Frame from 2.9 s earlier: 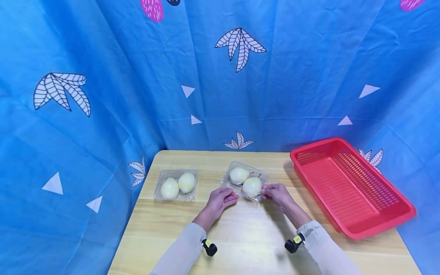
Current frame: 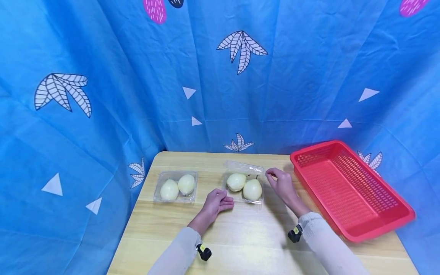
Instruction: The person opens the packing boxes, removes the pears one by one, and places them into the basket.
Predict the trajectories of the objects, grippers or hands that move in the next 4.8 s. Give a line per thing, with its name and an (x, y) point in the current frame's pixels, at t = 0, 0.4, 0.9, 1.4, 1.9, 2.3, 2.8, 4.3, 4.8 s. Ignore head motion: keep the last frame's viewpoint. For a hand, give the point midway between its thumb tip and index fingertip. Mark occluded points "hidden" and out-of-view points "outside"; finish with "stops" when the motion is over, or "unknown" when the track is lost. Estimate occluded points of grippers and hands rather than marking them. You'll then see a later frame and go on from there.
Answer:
right hand: (265, 174) (264, 168) (262, 164) (261, 166) (260, 170) (259, 171) (261, 173) (262, 184) (263, 185)

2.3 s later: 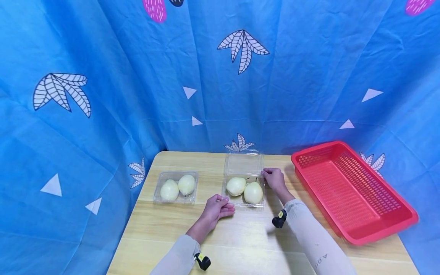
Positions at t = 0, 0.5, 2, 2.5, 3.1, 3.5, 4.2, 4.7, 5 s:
left hand: (225, 200) (225, 200) (223, 200) (220, 191) stops
right hand: (260, 172) (262, 174) (263, 185) (263, 185) (263, 185) (263, 186) (262, 184) (254, 187) (250, 192)

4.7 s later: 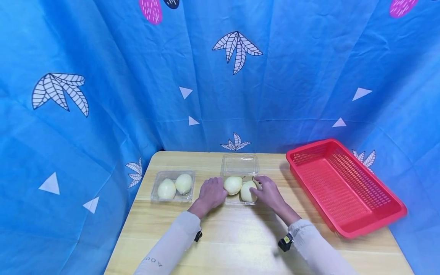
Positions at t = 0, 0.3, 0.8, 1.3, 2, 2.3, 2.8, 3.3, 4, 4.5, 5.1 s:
pale yellow pear: (249, 192) (248, 191) (248, 191) (247, 190) (246, 188) (248, 184) (253, 180) (263, 175) (282, 163) (295, 158) (306, 158)
right hand: (250, 184) (246, 189) (245, 190) (243, 190) (243, 189) (245, 185) (250, 180) (260, 174) (279, 162) (292, 155) (303, 153)

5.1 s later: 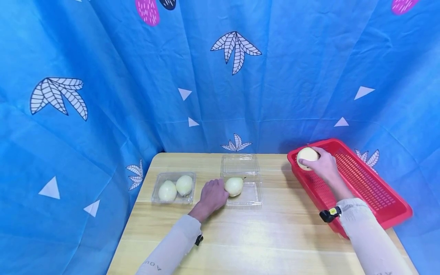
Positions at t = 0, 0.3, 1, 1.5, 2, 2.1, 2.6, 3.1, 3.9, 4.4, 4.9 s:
pale yellow pear: (307, 159) (310, 159) (313, 164) (312, 166) (309, 169) stops
right hand: (304, 154) (308, 154) (312, 161) (311, 165) (309, 166) (309, 166) (308, 166) (308, 167) (314, 160) (303, 155) (286, 157)

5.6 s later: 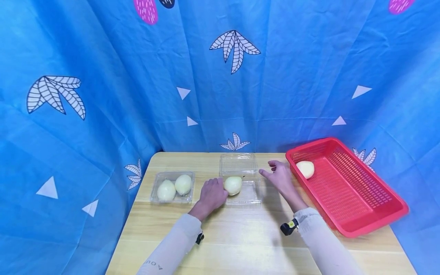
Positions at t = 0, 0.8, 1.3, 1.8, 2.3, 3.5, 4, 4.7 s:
right hand: (263, 167) (246, 175) (241, 179) (236, 186) (233, 186) (231, 184) (233, 183) (235, 180)

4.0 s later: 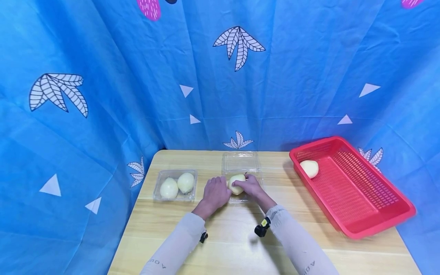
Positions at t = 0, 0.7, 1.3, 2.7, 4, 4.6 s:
pale yellow pear: (237, 184) (241, 182) (244, 179) (272, 160) (308, 151) (327, 156)
right hand: (235, 182) (238, 179) (242, 174) (272, 155) (311, 144) (329, 151)

